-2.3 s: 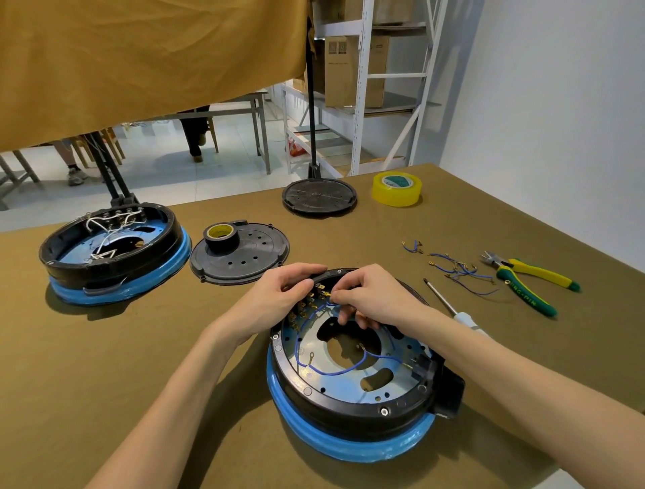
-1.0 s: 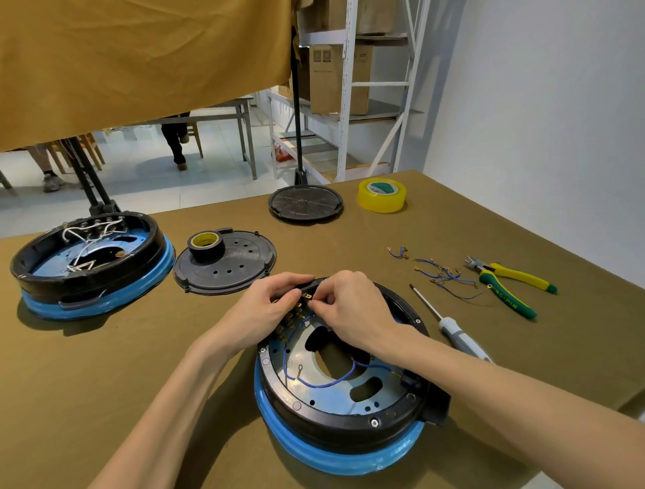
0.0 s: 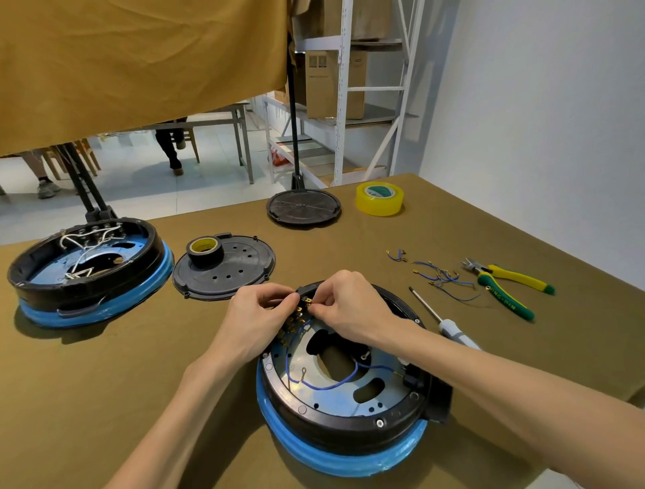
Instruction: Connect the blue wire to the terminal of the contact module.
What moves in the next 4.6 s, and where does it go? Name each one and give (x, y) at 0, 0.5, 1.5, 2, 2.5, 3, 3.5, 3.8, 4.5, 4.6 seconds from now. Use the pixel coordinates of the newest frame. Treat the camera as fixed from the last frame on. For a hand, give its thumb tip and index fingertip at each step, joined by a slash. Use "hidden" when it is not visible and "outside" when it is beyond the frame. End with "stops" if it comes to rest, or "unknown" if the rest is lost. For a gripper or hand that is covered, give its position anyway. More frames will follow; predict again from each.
blue wire with brass connectors: (310, 315) (310, 318) (310, 317) (333, 312) (363, 313) (357, 314) (339, 306) (318, 311) (315, 315) (314, 316)
left hand: (296, 293)/(303, 295) (283, 284)/(299, 290) (284, 283)/(299, 289) (287, 284)/(296, 282) (362, 316)/(375, 305) (356, 312)/(358, 309) (338, 307)/(325, 265) (287, 279)/(302, 280) (296, 283)/(302, 285) (295, 283)/(301, 284)
right hand: (309, 303)/(311, 311) (309, 303)/(313, 312) (309, 303)/(313, 310) (336, 317)/(335, 303) (383, 316)/(379, 297) (381, 282)/(372, 284) (384, 283)/(378, 286) (311, 306)/(323, 306) (311, 300)/(320, 302) (312, 299)/(316, 302)

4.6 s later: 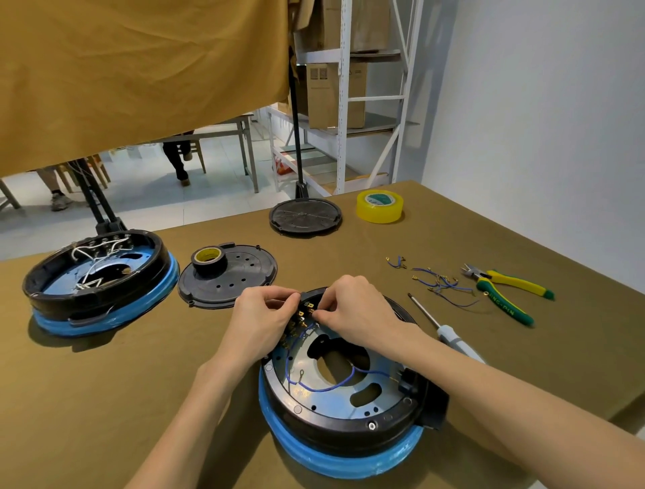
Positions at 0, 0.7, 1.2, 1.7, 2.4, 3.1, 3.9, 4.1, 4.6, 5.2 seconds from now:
blue wire with brass connectors: (313, 323) (313, 322) (341, 313) stops
short blue wire with brass ends: (425, 282) (425, 282) (425, 282) (421, 273) (392, 244) (362, 285) (413, 288) (410, 292) stops
curled blue wire with brass ends: (396, 263) (396, 263) (396, 263) (396, 263) (396, 263) (396, 263) (396, 263) (396, 263) (395, 265) (378, 255)
left hand: (295, 291)/(301, 292) (295, 292)/(302, 295) (300, 290)/(304, 293) (313, 289)/(313, 286) (311, 289)/(312, 284) (336, 279)/(350, 275) (316, 297)/(317, 277) (315, 296)/(318, 279) (313, 295)/(316, 278) (297, 286)/(315, 278)
right hand: (311, 307)/(315, 309) (311, 307)/(315, 311) (337, 278)/(337, 283) (416, 271)/(416, 272) (382, 237)/(372, 243) (362, 287)/(356, 286) (400, 277)/(400, 276) (405, 258)/(405, 259) (400, 273)/(391, 262) (378, 257)/(373, 239)

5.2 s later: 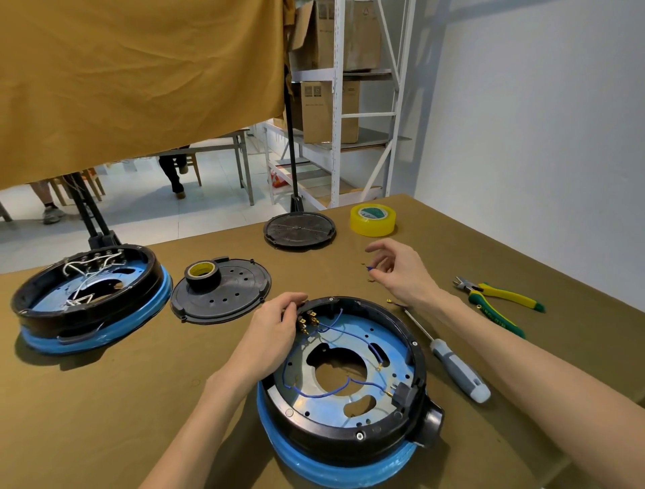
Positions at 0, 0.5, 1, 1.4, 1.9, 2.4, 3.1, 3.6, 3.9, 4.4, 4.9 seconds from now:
curled blue wire with brass ends: (371, 269) (321, 326) (319, 323) (319, 324) (303, 310) (301, 315) (308, 335) (301, 347) (309, 350) (331, 339) (333, 344)
left hand: (291, 301)/(308, 293) (292, 304)/(306, 297) (315, 315)/(321, 306) (314, 308)/(322, 307) (292, 291)/(296, 295) (288, 290)/(293, 295) (305, 309)/(307, 311) (292, 337)/(295, 316) (292, 332)/(296, 326) (302, 320)/(309, 305) (306, 330)/(314, 322)
right hand: (371, 271)/(366, 253) (326, 323)/(317, 320) (323, 319)/(330, 299) (323, 320)/(320, 313) (323, 317)/(324, 310) (321, 325)/(315, 319) (310, 336)/(309, 339) (304, 340)/(304, 351) (301, 338)/(302, 350) (310, 327)/(307, 347) (312, 335)/(314, 338)

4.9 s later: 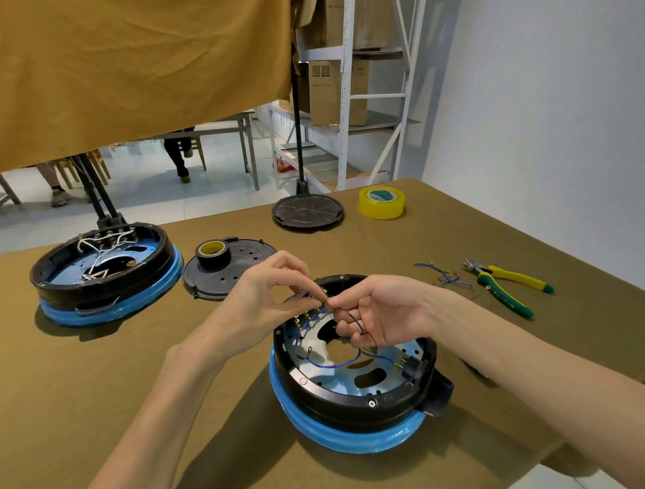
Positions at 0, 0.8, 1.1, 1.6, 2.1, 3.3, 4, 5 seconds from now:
round black and blue appliance base with brass terminals: (353, 362) (362, 355) (368, 353) (369, 353) (367, 352) stops
curled blue wire with brass ends: (348, 315) (343, 333) (346, 339) (345, 337) (337, 314) (347, 304) (355, 328) (361, 326)
left hand: (320, 303)/(327, 295) (297, 299)/(309, 285) (286, 299)/(306, 287) (287, 300)/(305, 287) (290, 299)/(305, 286) (330, 315)/(335, 282) (336, 322)/(334, 308) (338, 314)/(341, 308)
right hand: (326, 308)/(327, 312) (318, 325)/(323, 327) (322, 334)/(323, 332) (319, 331)/(322, 334) (338, 308)/(326, 310) (335, 298)/(323, 290) (329, 323)/(316, 327) (344, 332)/(326, 317)

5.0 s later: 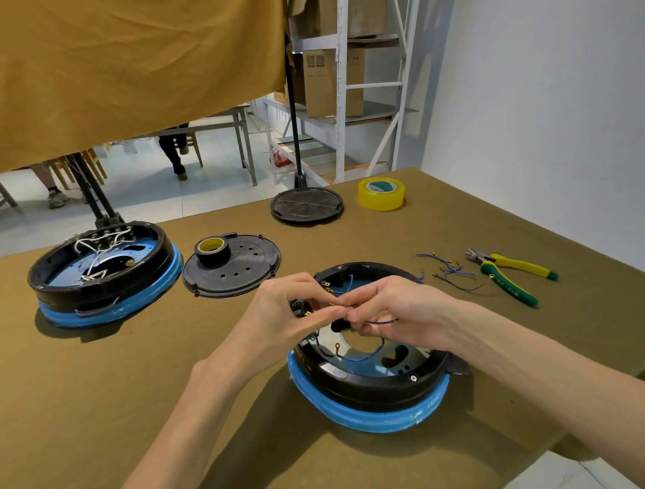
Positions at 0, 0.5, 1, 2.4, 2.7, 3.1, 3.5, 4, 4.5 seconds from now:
curled blue wire with brass ends: (365, 320) (341, 305) (341, 308) (350, 307) (339, 301) (336, 305) (347, 312) (339, 319) (340, 320)
left hand: (341, 308)/(344, 302) (337, 298)/(345, 297) (330, 292)/(340, 298) (335, 294)/(340, 300) (330, 287)/(335, 295) (332, 292)/(335, 308) (281, 276)/(295, 278) (291, 285)/(301, 288) (294, 288)/(301, 287)
right hand: (348, 326)/(329, 311) (336, 309)/(333, 296) (342, 308)/(338, 297) (336, 327)/(344, 321) (338, 308)/(338, 310) (337, 305)/(338, 311) (331, 306)/(330, 314) (322, 319)/(319, 326) (324, 316)/(321, 325)

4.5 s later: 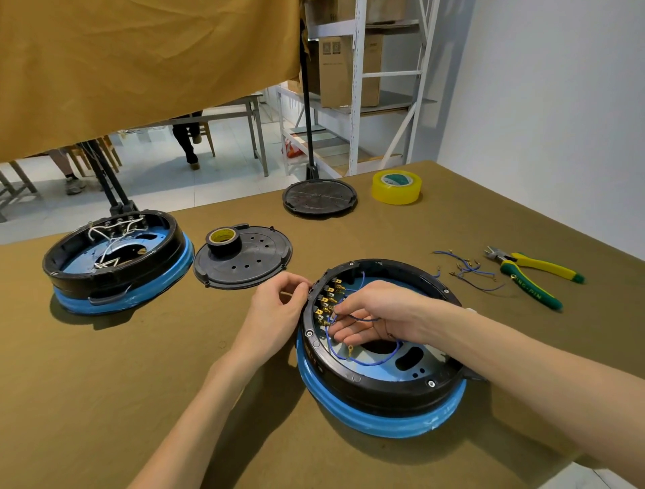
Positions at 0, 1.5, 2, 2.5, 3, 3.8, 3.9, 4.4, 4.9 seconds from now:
left hand: (305, 283)/(313, 282) (303, 282)/(312, 282) (299, 280)/(312, 282) (300, 280)/(317, 283) (299, 281)/(317, 283) (309, 283)/(307, 302) (318, 292)/(309, 304) (319, 298)/(310, 310) (319, 298)/(308, 312)
right hand: (336, 313)/(333, 322) (326, 320)/(333, 331) stops

